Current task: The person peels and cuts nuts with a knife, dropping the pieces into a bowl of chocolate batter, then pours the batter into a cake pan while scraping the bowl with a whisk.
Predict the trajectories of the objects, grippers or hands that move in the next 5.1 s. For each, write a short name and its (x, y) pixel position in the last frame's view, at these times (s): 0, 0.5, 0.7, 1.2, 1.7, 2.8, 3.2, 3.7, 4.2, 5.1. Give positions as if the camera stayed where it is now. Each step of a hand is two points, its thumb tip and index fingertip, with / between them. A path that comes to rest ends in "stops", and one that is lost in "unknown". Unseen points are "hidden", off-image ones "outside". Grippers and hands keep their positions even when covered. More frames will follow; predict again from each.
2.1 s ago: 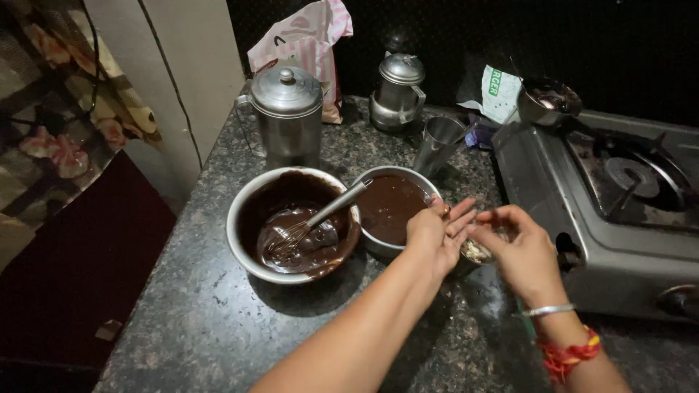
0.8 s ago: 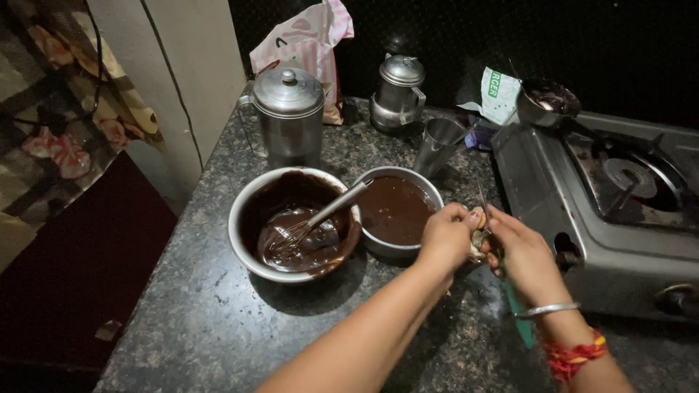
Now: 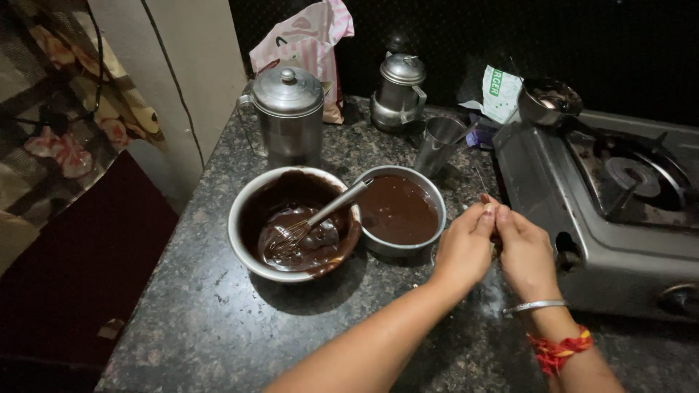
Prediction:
knife with teal handle: (499, 247) (501, 243) (502, 243) (506, 241) (504, 237) (503, 238) (503, 240) (502, 245) (501, 246) (506, 271)
left hand: (489, 211)/(494, 210) (491, 210)/(492, 204) (495, 211)/(499, 210) (496, 212)/(500, 208) (497, 210)/(501, 212) (506, 204)/(493, 225) (511, 211)/(497, 226) (521, 212)/(483, 237) (529, 212)/(483, 240) (477, 211)/(476, 218)
right hand: (501, 209)/(485, 201) (505, 207)/(485, 205) (504, 206)/(488, 198) (510, 207)/(489, 200) (509, 207)/(488, 205) (498, 212)/(492, 205) (500, 218)/(491, 216) (488, 227)/(485, 218) (489, 227)/(493, 224) (500, 227)/(483, 238)

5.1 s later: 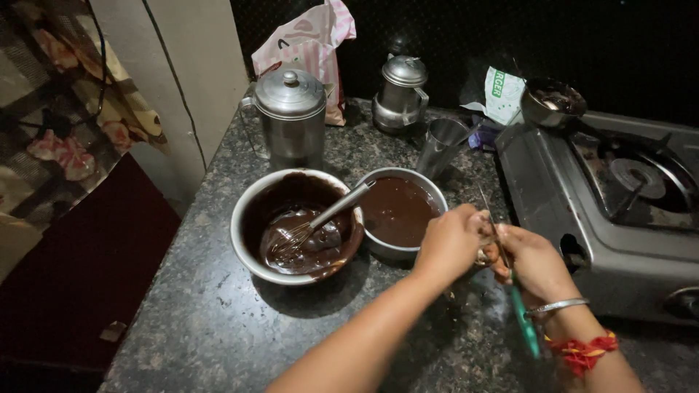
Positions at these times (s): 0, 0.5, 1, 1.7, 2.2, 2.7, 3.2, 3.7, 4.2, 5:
knife with teal handle: (509, 273) (509, 278) (504, 263) (522, 250) (519, 258) (516, 277) (519, 283) (519, 262) (512, 260) (512, 266)
left hand: (480, 213)/(478, 220) (477, 231)/(468, 233) (474, 229)/(470, 230) (483, 220)/(484, 233) (484, 223)/(482, 237) (488, 240)/(476, 236) (476, 241)/(470, 236) (492, 217)/(480, 222) (483, 215)/(484, 217) (498, 220)/(486, 229)
right hand: (502, 229)/(486, 240) (497, 229)/(477, 236) (485, 235)/(483, 216) (490, 230)/(485, 204) (491, 229)/(487, 218) (498, 235)/(485, 235) (502, 230)/(483, 236) (516, 231)/(507, 213) (496, 229)/(498, 214) (510, 225)/(494, 214)

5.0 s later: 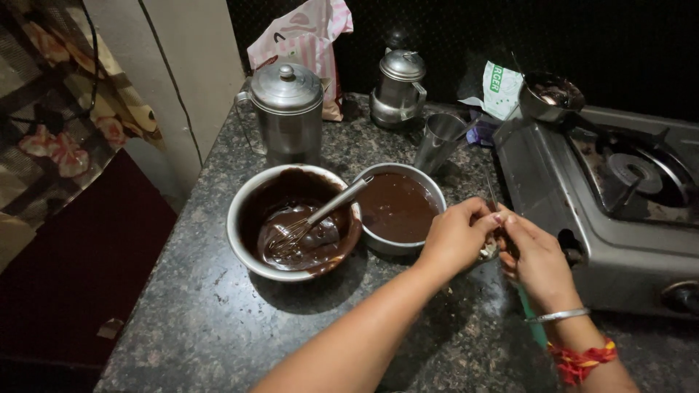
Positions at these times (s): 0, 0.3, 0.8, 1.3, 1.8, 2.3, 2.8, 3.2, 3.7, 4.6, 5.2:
knife with teal handle: (513, 262) (518, 268) (509, 265) (508, 265) (505, 257) (502, 246) (501, 251) (501, 251) (499, 253) (513, 268) (514, 269)
small pale nut: (500, 217) (500, 218) (493, 223) (494, 228) (502, 220) (501, 219) (500, 219) (500, 222) (495, 224) (488, 228) hidden
left hand: (499, 217)/(487, 225) (499, 215)/(485, 222) (487, 208)/(478, 221) (492, 219)/(483, 223) (496, 213)/(487, 217) (495, 210)/(488, 218) (499, 218)/(490, 225) (490, 213)/(488, 219) (496, 218)/(485, 222) (479, 218)/(474, 224) (468, 229)/(468, 229)
right hand: (511, 221)/(495, 210) (509, 219)/(485, 218) (504, 220)/(490, 210) (502, 222)/(487, 212) (510, 214)/(489, 219) (511, 211)/(489, 198) (511, 213)/(490, 225) (514, 212)/(486, 218) (508, 217)/(485, 228) stops

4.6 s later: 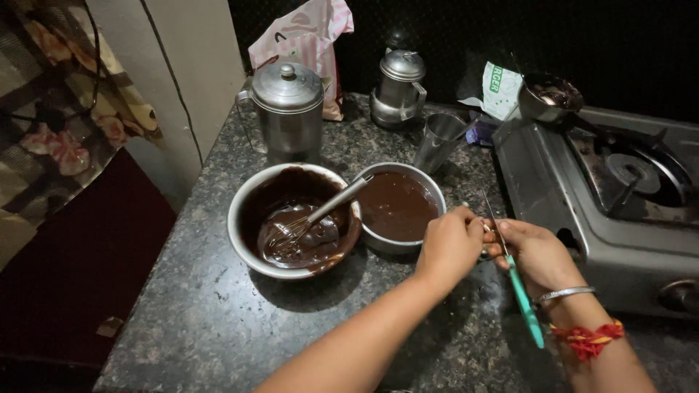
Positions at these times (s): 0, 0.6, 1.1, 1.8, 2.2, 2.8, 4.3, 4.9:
knife with teal handle: (512, 269) (513, 269) (513, 263) (523, 254) (544, 250) (564, 242) (622, 206) (615, 209)
left hand: (479, 218)/(474, 224) (468, 229)/(467, 229) (461, 235)/(465, 229) (460, 224)/(466, 221) (469, 229)/(470, 223) (477, 216)/(477, 213) (510, 213)/(507, 205) (508, 215)/(506, 208)
right hand: (503, 223)/(484, 230) (500, 230)/(480, 231) (509, 243)/(490, 232) (498, 241)/(504, 223) (488, 221)/(503, 210) (492, 215)/(507, 213) (577, 191)/(582, 166) (578, 198)/(577, 174)

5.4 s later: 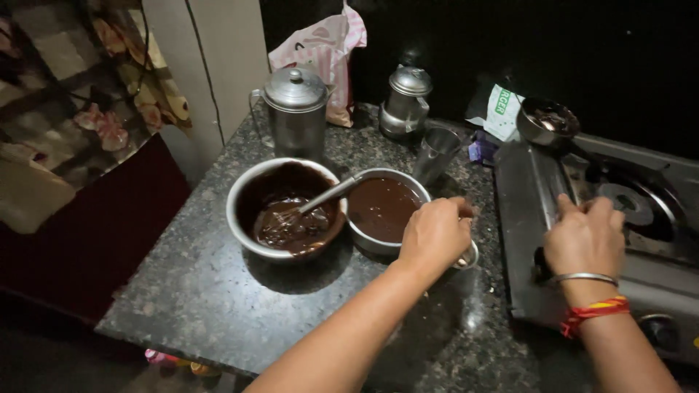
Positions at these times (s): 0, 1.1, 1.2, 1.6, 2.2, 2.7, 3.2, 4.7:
knife with teal handle: (579, 224) (466, 183) stops
steel whisk: (309, 206) (309, 206) (309, 206) (300, 201) (262, 119) (302, 75) (328, 72) (338, 122)
left hand: (467, 220)/(469, 213) (232, 136)/(240, 110) (232, 135)/(234, 115) (273, 155)/(274, 141) (285, 96)/(270, 89) (329, 41)/(300, 48) (353, 54)/(340, 56) (339, 111)/(344, 102)
right hand: (563, 218)/(561, 203) (342, 116)/(354, 109) (336, 126)/(352, 117) (334, 172)/(339, 168) (310, 136)/(314, 128) (340, 135)/(344, 114) (368, 116)/(369, 107) (398, 183)/(402, 180)

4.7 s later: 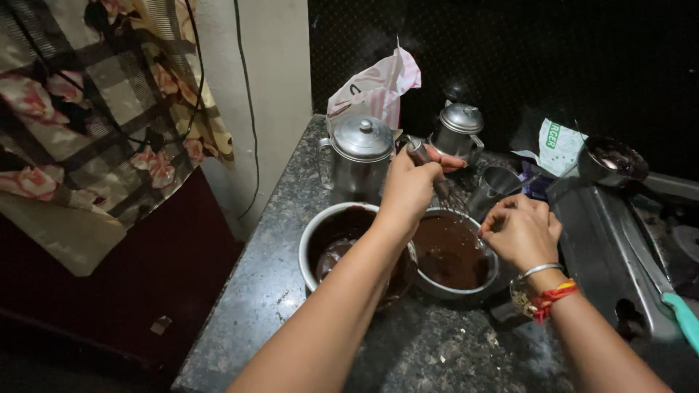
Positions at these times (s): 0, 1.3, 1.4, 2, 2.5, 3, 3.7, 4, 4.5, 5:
steel whisk: (439, 186) (444, 209) (447, 209) (460, 204) (467, 199) (478, 194) (462, 173) (443, 215) (443, 226) (437, 220)
left hand: (438, 173)/(444, 164) (431, 153)/(441, 161) (433, 154)/(444, 162) (441, 148)/(458, 163) (443, 147)/(450, 160) (443, 133)/(460, 159) (434, 101)/(445, 133) (426, 151)/(429, 162) (421, 155)/(416, 173) (421, 156)/(408, 179)
right hand: (483, 236)/(486, 233) (497, 258)/(514, 247) (500, 259)/(518, 248) (484, 224)/(478, 208) (478, 226)/(478, 203) (505, 207)/(500, 196) (496, 220)/(498, 232) (498, 226)/(480, 236) (482, 221)/(482, 224) (472, 218)/(468, 206)

